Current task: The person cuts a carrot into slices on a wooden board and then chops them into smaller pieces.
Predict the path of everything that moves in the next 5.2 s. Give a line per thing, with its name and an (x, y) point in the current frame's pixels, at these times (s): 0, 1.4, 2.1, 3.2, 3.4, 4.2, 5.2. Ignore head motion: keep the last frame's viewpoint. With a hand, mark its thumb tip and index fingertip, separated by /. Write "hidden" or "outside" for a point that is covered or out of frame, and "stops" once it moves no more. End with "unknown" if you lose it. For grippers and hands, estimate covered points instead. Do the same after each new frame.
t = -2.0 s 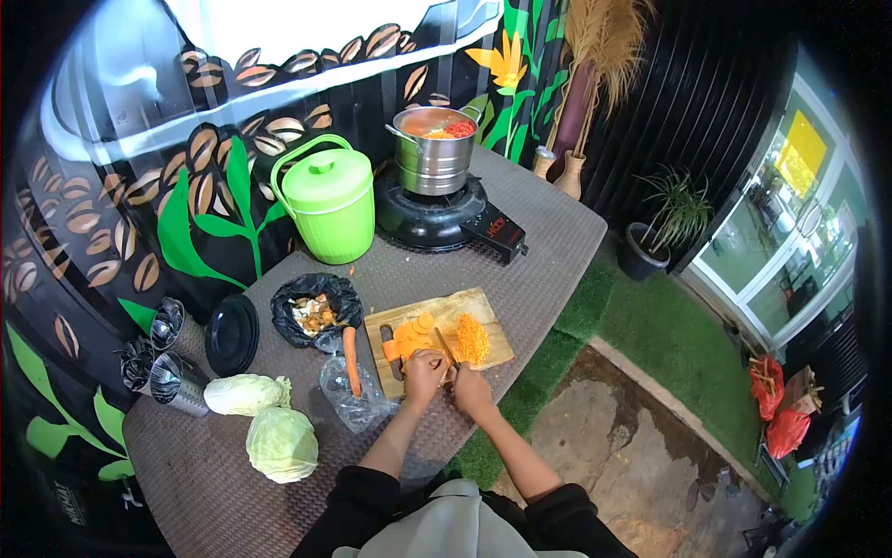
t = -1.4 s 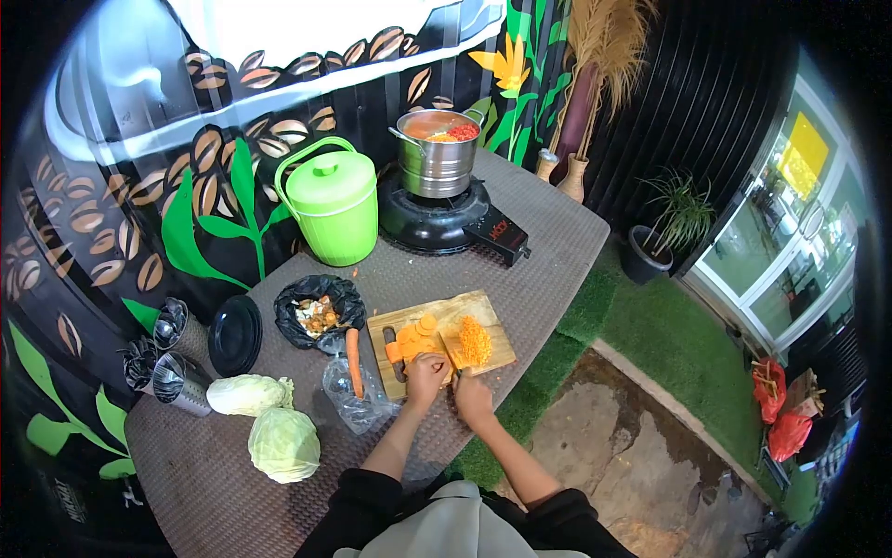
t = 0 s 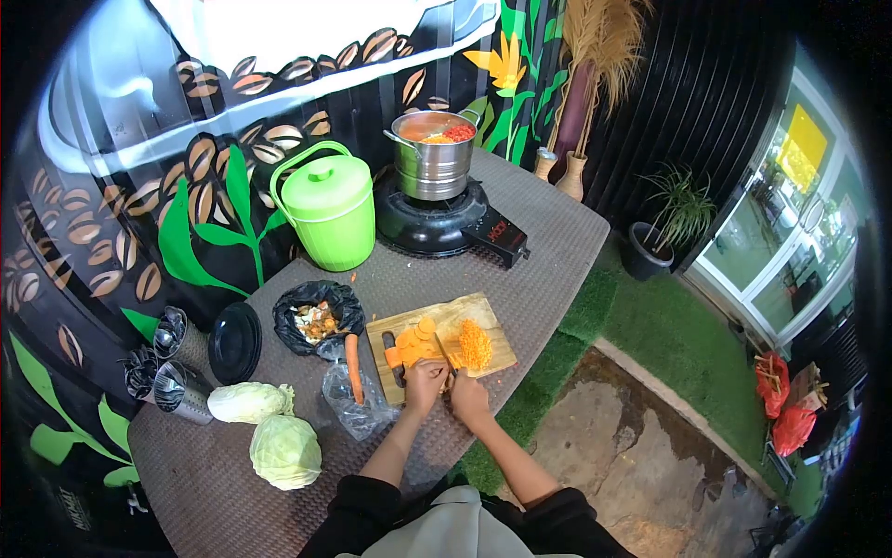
kitchen knife with black handle: (447, 359) (450, 359) (466, 372) (479, 387) (484, 384) (493, 377) (473, 376)
stack of carrot slices: (436, 361) (437, 365) (445, 369) (448, 365) (450, 367) (455, 365) (447, 367)
left hand: (446, 370)/(445, 367) (447, 369)/(445, 367) (463, 374)/(454, 355) (458, 361)/(460, 357) (455, 364)/(461, 359) (457, 370)/(457, 365) (440, 374)/(444, 360)
right hand: (450, 378)/(463, 381) (458, 379)/(468, 382) (478, 386)/(489, 378) (496, 406)/(504, 393) (500, 402)/(509, 393) (501, 394)/(509, 396) (482, 393)/(491, 402)

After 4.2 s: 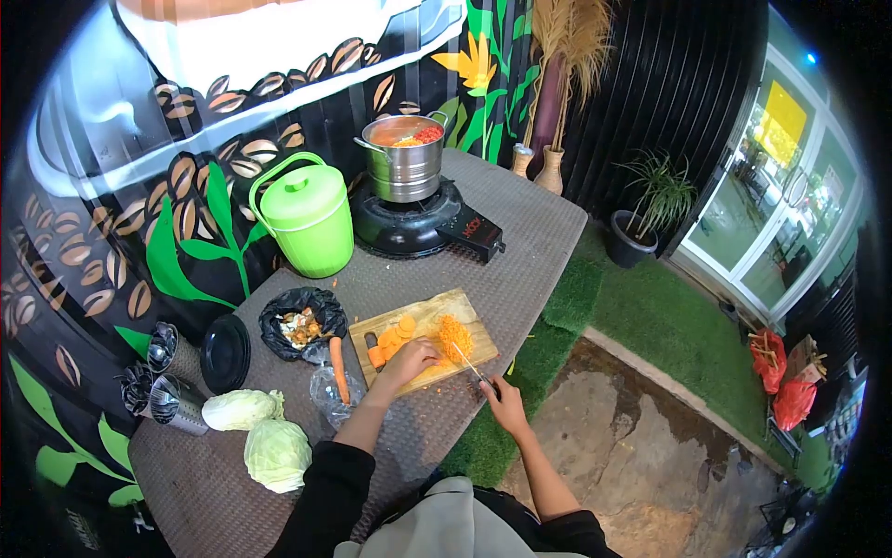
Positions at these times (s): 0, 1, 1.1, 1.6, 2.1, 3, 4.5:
kitchen knife with black handle: (472, 368) (454, 369) (453, 369) (450, 366) (450, 360) (446, 355) (435, 352)
right hand: (482, 385)/(491, 386) (463, 385)/(474, 394) (462, 385)/(473, 393) (459, 385)/(468, 392) (458, 380)/(467, 385) (450, 366)/(460, 376) (439, 367)/(452, 375)

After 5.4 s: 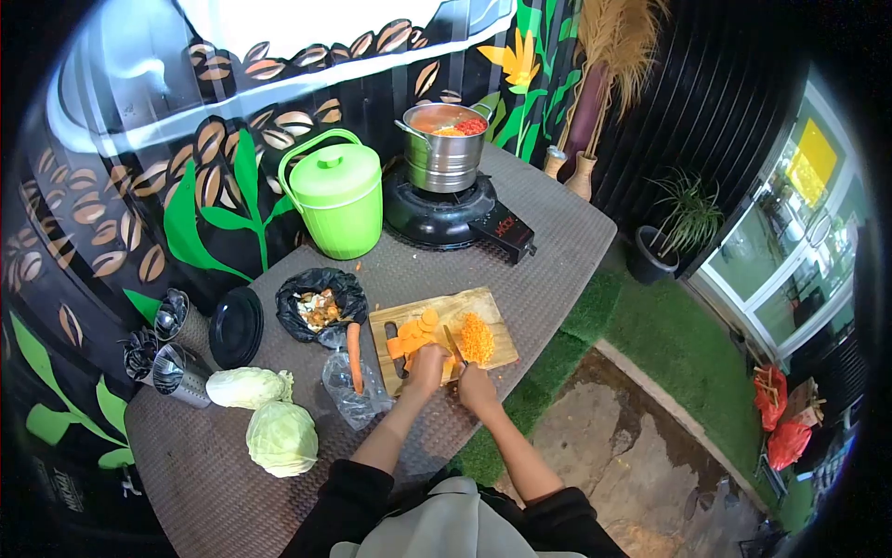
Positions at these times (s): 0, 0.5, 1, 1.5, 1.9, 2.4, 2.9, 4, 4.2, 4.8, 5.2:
left hand: (444, 359)/(449, 356) (448, 355)/(446, 352) (445, 354)/(438, 350) (443, 355)/(436, 352) (445, 360)/(439, 355) (442, 358)/(440, 352) (444, 356)/(443, 349) (449, 358)/(442, 348) (446, 357)/(443, 349) (434, 357)/(434, 349) (424, 366)/(425, 357)

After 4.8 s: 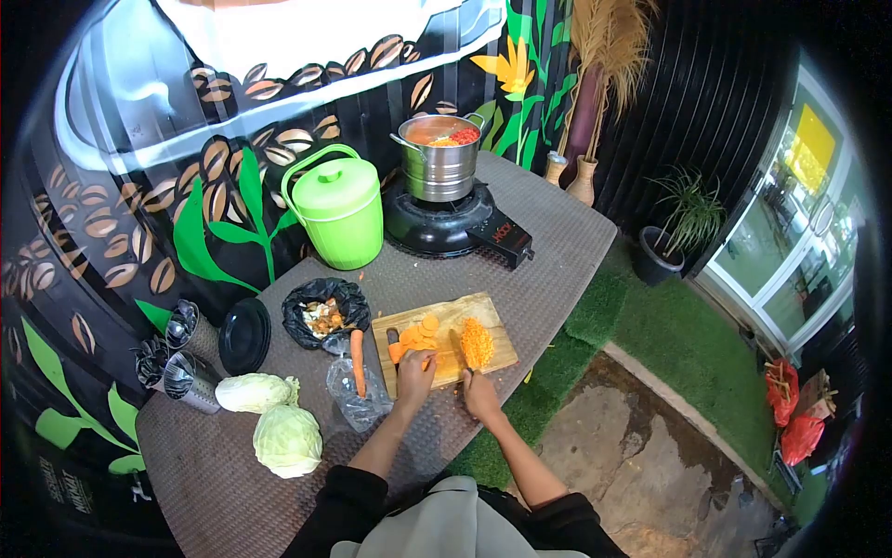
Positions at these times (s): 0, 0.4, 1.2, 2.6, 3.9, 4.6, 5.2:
bunch of carrot slices: (422, 333) (422, 333) (427, 327) (447, 351) (448, 357) stops
left hand: (433, 360)/(433, 352) (423, 369)/(424, 361) (433, 329)/(430, 317) (461, 365)/(455, 353) (451, 368)/(454, 352) stops

